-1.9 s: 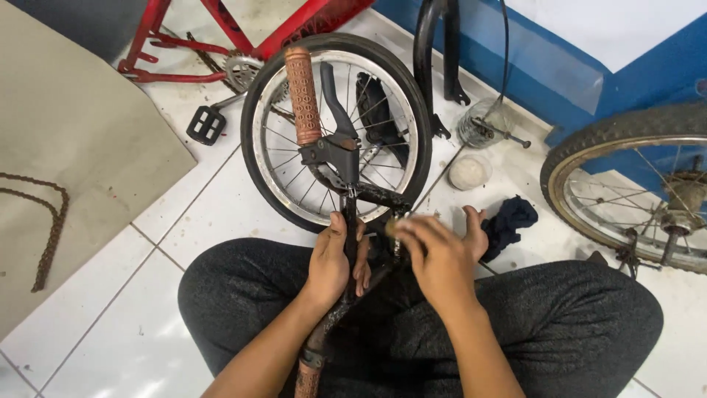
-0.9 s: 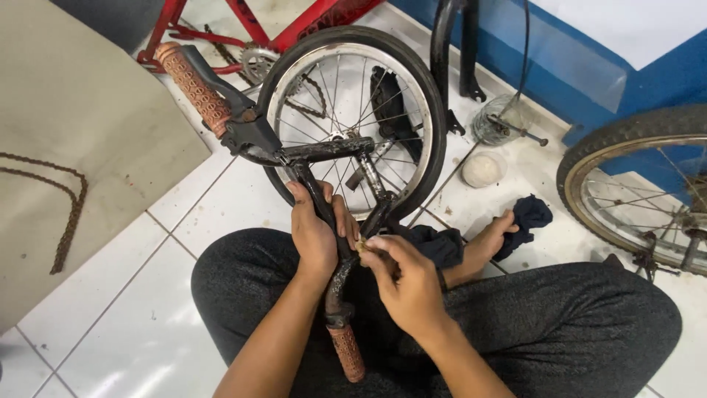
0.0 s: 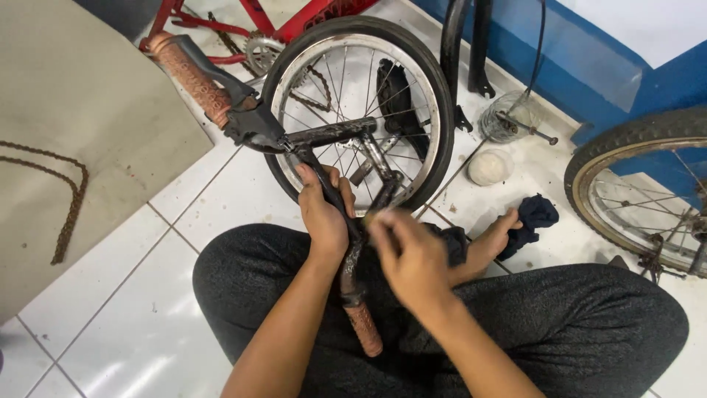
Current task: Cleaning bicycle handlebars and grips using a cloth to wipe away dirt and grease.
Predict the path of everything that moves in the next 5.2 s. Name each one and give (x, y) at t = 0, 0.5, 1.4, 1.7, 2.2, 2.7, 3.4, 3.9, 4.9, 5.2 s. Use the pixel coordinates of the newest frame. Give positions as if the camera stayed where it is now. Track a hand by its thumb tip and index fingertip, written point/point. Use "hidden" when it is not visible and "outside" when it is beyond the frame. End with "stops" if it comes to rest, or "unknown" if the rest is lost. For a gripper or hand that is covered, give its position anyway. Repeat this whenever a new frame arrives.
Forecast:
black bicycle handlebar with brown grips: (331, 196) (328, 185) (327, 185) (328, 184) (339, 180) (345, 179) (343, 179) (342, 179) (287, 174) (256, 186)
small yellow sponge: (369, 222) (367, 216) (345, 253) (345, 260) (350, 265) (346, 269) (341, 274) (355, 241) (403, 260) (364, 237)
left hand: (288, 172)/(333, 184) (285, 167)/(331, 179) (289, 162)/(329, 175) (288, 161)/(330, 177) (307, 156)/(343, 179) (319, 155)/(354, 180) (310, 150)/(348, 174) (310, 153)/(345, 177) (241, 165)/(284, 163) (203, 195)/(244, 181)
right hand: (368, 224)/(372, 218) (371, 219)/(371, 211) (354, 261)/(351, 250) (358, 261)/(353, 257) (362, 254)/(354, 251) (357, 273)/(346, 273) (350, 261)/(340, 257) (360, 233)/(359, 224) (408, 262)/(415, 254) (367, 232)/(372, 233)

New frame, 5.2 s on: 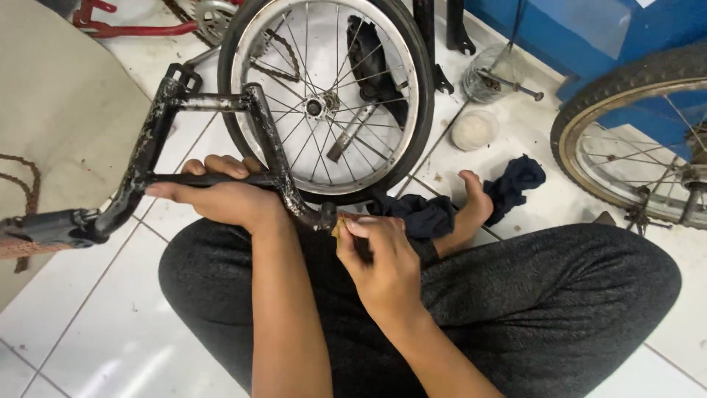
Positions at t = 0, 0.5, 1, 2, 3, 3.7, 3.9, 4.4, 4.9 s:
black bicycle handlebar with brown grips: (212, 179) (209, 187) (205, 191) (214, 193) (356, 207) (377, 218) (370, 221) (379, 228) (375, 228)
small yellow sponge: (339, 227) hidden hidden (366, 217) (444, 171) (386, 167) (385, 177) (381, 200) (372, 194)
left hand: (146, 196)/(198, 174) (145, 211)/(195, 180) (143, 214)/(194, 183) (149, 216)/(198, 185) (339, 153)/(367, 200) (328, 181)/(402, 206) (320, 186)/(392, 219) (351, 184)/(404, 221) (336, 182)/(389, 209)
right hand: (342, 220)/(348, 221) (366, 215)/(369, 223) (365, 223)/(371, 225) (369, 221)/(371, 223) (448, 165)/(459, 160) (392, 163)/(395, 153) (377, 189)/(377, 185) (391, 198)/(393, 189) (376, 209)/(374, 183)

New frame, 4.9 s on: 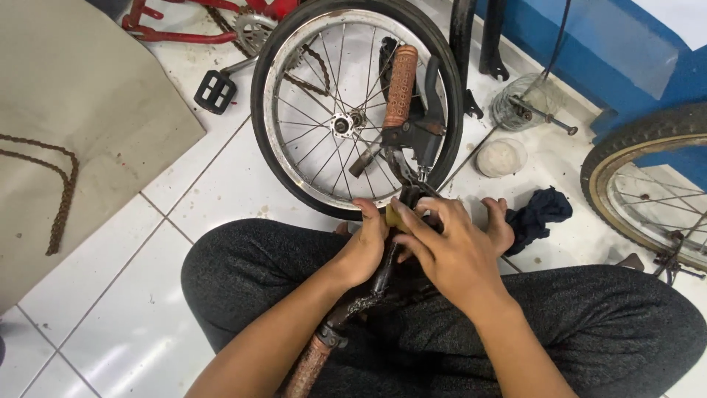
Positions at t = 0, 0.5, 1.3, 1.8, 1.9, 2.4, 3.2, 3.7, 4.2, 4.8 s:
black bicycle handlebar with brown grips: (392, 245) (391, 228) (400, 253) (418, 244) (416, 246) (416, 254) (428, 263) (431, 263) (413, 256) (425, 264)
small yellow sponge: (393, 216) (374, 271) (404, 228) (435, 201) (438, 198) (460, 206) (488, 214) (487, 205) (500, 195) (515, 183)
left hand: (360, 199)/(408, 227) (337, 195)/(404, 237) (364, 217)/(426, 250) (437, 248)/(418, 278) (436, 255)/(420, 272) (441, 262)/(417, 274) (446, 281)/(426, 275) (448, 281)/(419, 283) (417, 280)/(415, 272) (445, 278)/(411, 278)
right hand: (396, 231)/(396, 205) (385, 277)/(377, 269) (425, 231)/(425, 228) (445, 199)/(444, 201) (465, 219)/(466, 211) (472, 220)/(473, 204) (494, 222)/(506, 213) (488, 240)/(494, 202) (438, 245)/(439, 197) (528, 199)/(532, 183)

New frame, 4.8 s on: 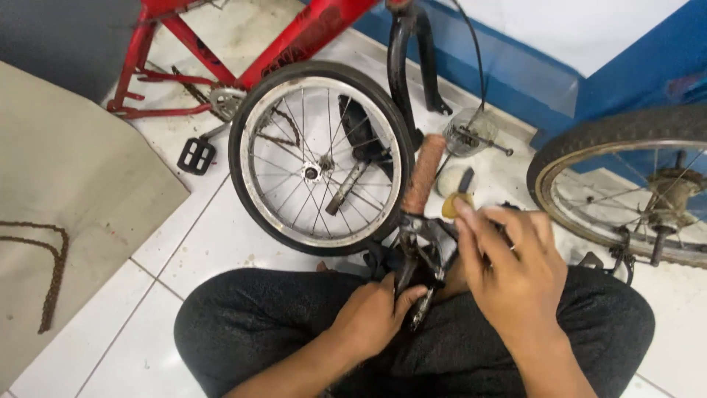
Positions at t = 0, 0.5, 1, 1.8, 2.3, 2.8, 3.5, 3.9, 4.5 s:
black bicycle handlebar with brown grips: (403, 283) (403, 280) (415, 284) (420, 292) (420, 292) (422, 295) (422, 293) (413, 290) (415, 273)
small yellow sponge: (454, 206) (462, 205) (466, 209) (479, 177) (491, 158) (483, 171) (483, 180) (491, 167) (459, 208)
left hand: (421, 294)/(394, 297) (419, 290)/(397, 298) (432, 300)/(405, 302) (434, 304)/(408, 311) (433, 305)/(404, 307) (436, 310)/(411, 306) (434, 309)/(408, 306) (422, 307)/(405, 293) (428, 288)/(412, 277)
right hand: (467, 218)/(465, 205) (478, 214)/(472, 196) (485, 222)/(481, 205) (497, 178)/(494, 167) (506, 152)/(514, 152) (503, 168)/(507, 173) (497, 201)/(502, 176) (503, 177)/(507, 175) (474, 228)/(472, 203)

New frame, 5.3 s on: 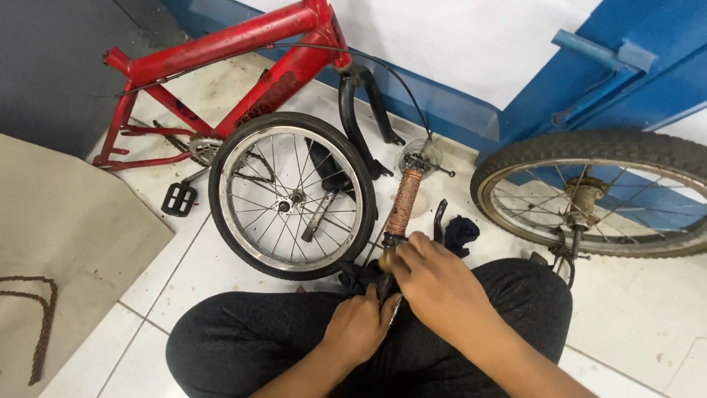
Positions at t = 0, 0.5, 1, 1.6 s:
right hand: (402, 277)/(399, 261) (408, 279)/(397, 251) (400, 293)/(394, 268) (402, 279)/(398, 261)

